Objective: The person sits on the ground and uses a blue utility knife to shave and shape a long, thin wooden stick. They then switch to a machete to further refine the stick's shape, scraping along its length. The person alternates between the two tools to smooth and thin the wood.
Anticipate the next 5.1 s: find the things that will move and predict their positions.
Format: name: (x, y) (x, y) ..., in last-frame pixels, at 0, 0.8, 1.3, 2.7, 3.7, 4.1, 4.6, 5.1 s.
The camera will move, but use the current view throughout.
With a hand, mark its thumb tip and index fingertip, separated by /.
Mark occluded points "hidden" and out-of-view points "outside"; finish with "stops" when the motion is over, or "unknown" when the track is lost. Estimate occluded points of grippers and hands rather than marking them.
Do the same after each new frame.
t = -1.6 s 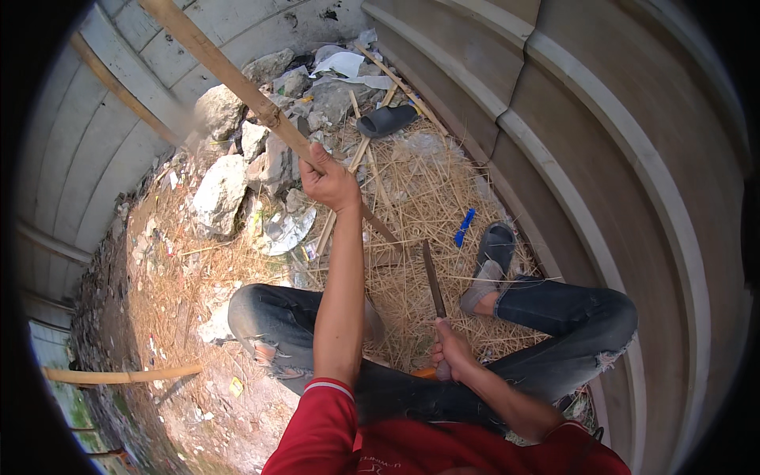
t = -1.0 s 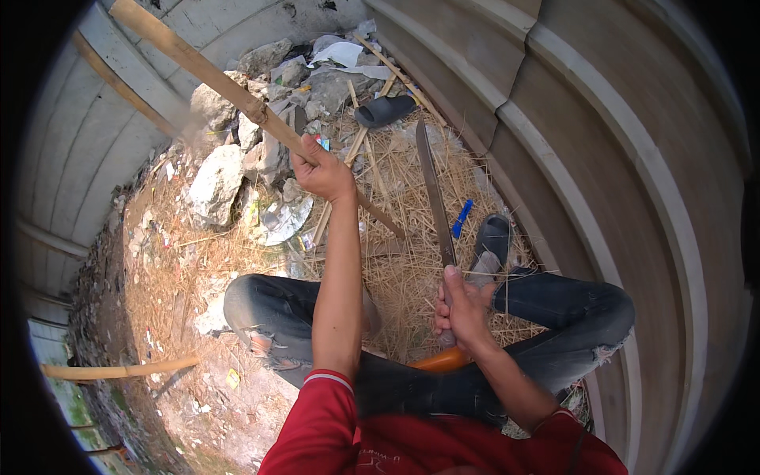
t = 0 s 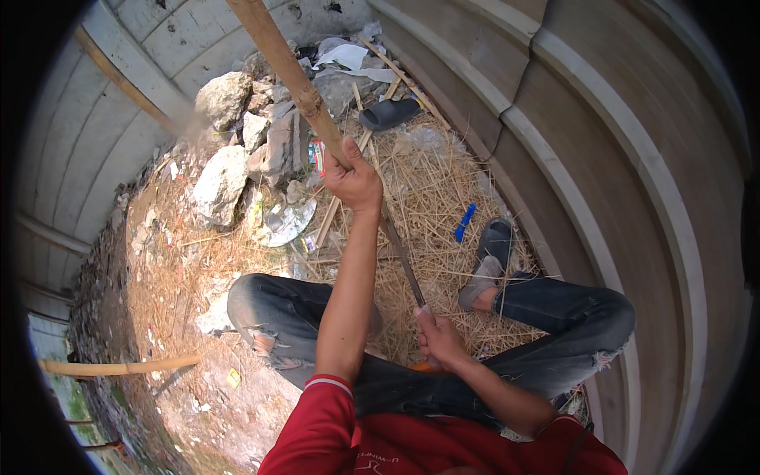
long split bamboo stick: (310, 103) (295, 105) (272, 108) (266, 120) (265, 109) (256, 114) (256, 112) (238, 135)
left hand: (347, 141)/(351, 148) (338, 140)/(342, 151) (319, 142)/(329, 154) (309, 155)/(323, 173) (311, 147)/(323, 156) (304, 146)/(317, 160) (297, 149)/(311, 159) (285, 156)/(296, 165)
right hand: (427, 307)/(426, 323) (428, 309)/(427, 330) (409, 307)/(413, 325) (411, 311)/(414, 330) (411, 314)/(414, 329) (403, 308)/(407, 325) (407, 309)/(412, 327) (409, 310)/(409, 329)

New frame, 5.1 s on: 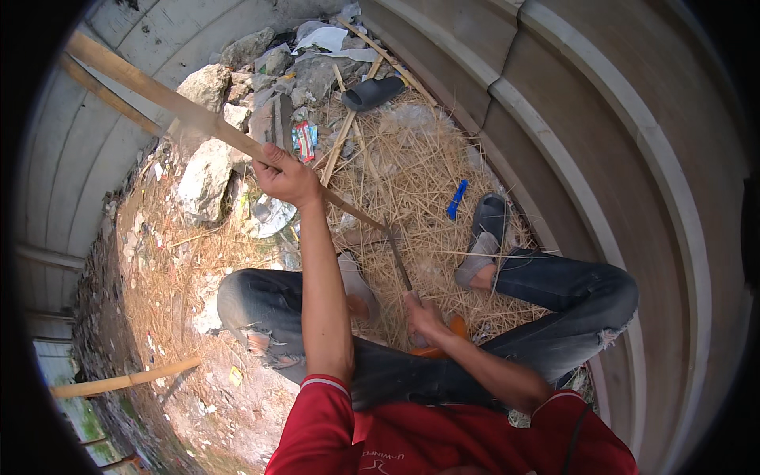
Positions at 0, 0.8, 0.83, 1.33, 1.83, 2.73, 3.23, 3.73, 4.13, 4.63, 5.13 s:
long split bamboo stick: (214, 125) (207, 120) (220, 110) (211, 121) (211, 116) (248, 105) (248, 111) (258, 104) (255, 108) (261, 109) (260, 112)
machete with brown handle: (401, 270) (401, 267) (402, 265) (408, 275) (403, 264) (405, 209) (497, 162) (470, 170) (420, 211) (401, 248) (400, 269)
left hand: (265, 142)/(278, 150) (263, 149)/(283, 158) (263, 149)/(284, 157) (264, 146)/(287, 156) (263, 149)/(286, 157) (279, 146)/(314, 157) (283, 148)/(315, 159) (292, 146)/(322, 160) (286, 147)/(317, 161) (290, 147)/(324, 161) (289, 146)/(323, 158)
right hand: (407, 293)/(408, 312) (404, 284)/(410, 298) (406, 284)/(411, 299) (409, 295)/(415, 316) (408, 294)/(410, 309) (415, 262)/(413, 287) (446, 253)/(432, 282) (439, 259)/(430, 283) (432, 258)/(427, 283) (411, 279)/(415, 302) (404, 292)/(407, 308)

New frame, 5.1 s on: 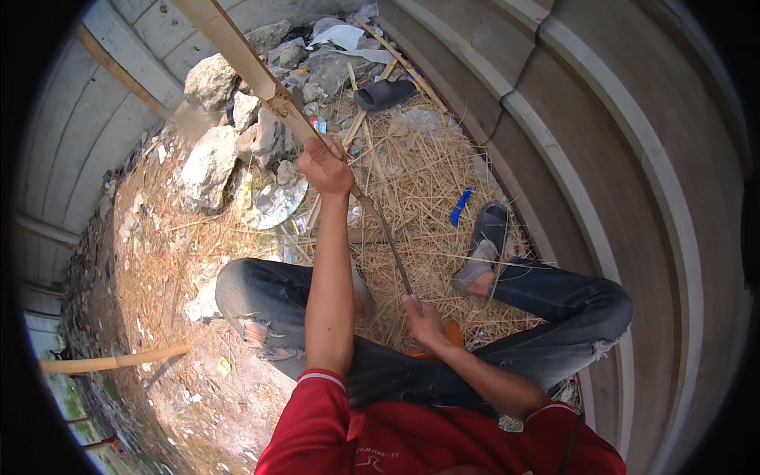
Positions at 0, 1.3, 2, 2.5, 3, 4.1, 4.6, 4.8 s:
long split bamboo stick: (279, 102) (258, 104) (278, 91) (285, 76) (302, 75) (311, 81) (334, 78) (317, 79)
machete with brown handle: (401, 271) (405, 272) (412, 257) (423, 207) (483, 104) (547, 105) (565, 97) (644, 146)
left hand: (305, 138)/(336, 154) (289, 143)/(319, 157) (298, 136)/(330, 148) (252, 73)/(280, 45) unknown
right hand: (405, 294)/(406, 311) (410, 292)/(408, 313) (407, 295)/(410, 305) (418, 266)/(424, 277) (507, 207)/(463, 238) (580, 202)/(530, 242) (594, 200)/(537, 247) (611, 253)/(542, 275)

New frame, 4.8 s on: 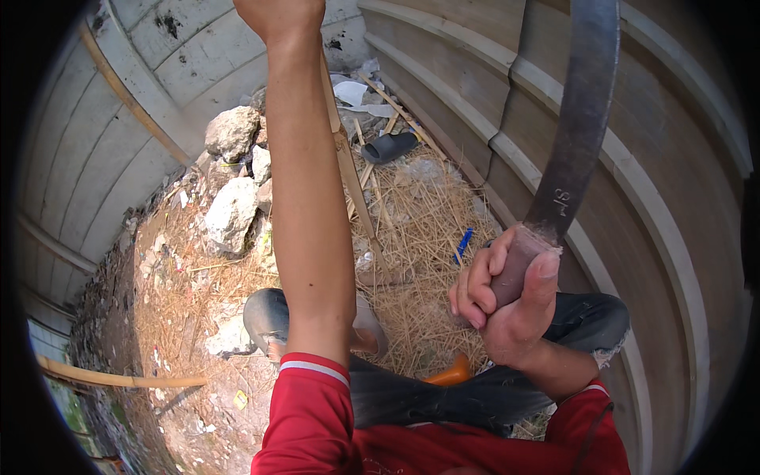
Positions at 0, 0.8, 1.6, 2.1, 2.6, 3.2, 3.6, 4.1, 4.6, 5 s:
long split bamboo stick: (340, 140) (293, 111) (353, 134) (347, 131) (356, 142) (341, 135) (332, 140) (335, 130) (342, 134) (348, 129)
machete with brown handle: (570, 160) (450, 193) (426, 200) (436, 203) (456, 175) (536, 140) (430, 232) (410, 199) (430, 176) (406, 228)
right hand: (551, 247)/(501, 272) (474, 246)/(461, 279) (467, 253)/(457, 287) (464, 235)/(446, 275) (488, 223)/(464, 267) (545, 213)/(501, 249) (454, 258)/(444, 290) (444, 237)/(435, 276) (459, 227)/(446, 265) (424, 264)/(424, 293)

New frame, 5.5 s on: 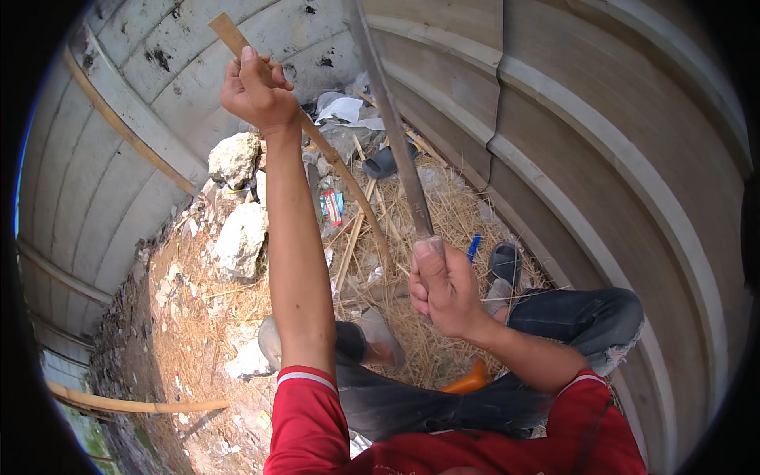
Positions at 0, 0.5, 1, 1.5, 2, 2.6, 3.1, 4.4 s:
long split bamboo stick: (331, 154) (336, 163) (338, 168) (299, 183) (309, 179) (310, 178) (297, 181) (317, 185)
machete with brown handle: (406, 170) (404, 188) (397, 207) (467, 140) (412, 205) (423, 185) (362, 244) (482, 127)
left hand: (241, 53)/(260, 65) (246, 54)/(275, 66) (228, 65)/(275, 64) (186, 64)/(238, 83) (179, 80)/(245, 91) (187, 65)/(246, 82) (189, 36)/(220, 44) (160, 54)/(221, 59)
right hand: (440, 239)/(426, 267) (447, 259)/(434, 273) (443, 270)/(437, 287) (502, 203)/(484, 241) (445, 244)/(449, 281) (450, 238)/(450, 275) (404, 293)/(410, 318) (532, 196)/(491, 245)

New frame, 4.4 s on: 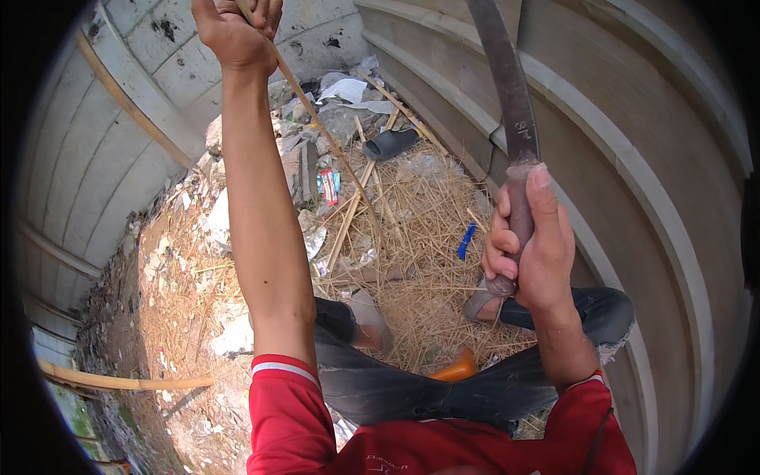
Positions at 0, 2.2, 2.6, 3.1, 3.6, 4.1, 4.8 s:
long split bamboo stick: (335, 148) (330, 142) (336, 133) (345, 139) (350, 135) (335, 143) (327, 145)
machete with brown handle: (515, 107) (383, 196) (624, 89) (471, 105) (412, 168) (395, 197) (466, 179)
left hand: outside/(252, 10) (209, 16)/(261, 33) (205, 23)/(268, 31) (229, 7)/(285, 18) (247, 1)/(303, 21) (229, 6)/(285, 22) (196, 29)/(261, 36)
right hand: (559, 180)/(511, 225) (426, 252)/(419, 286) (569, 163)/(500, 189) (517, 163)/(489, 211) (469, 213)/(464, 257) (443, 240)/(445, 273) (489, 228)/(478, 260)

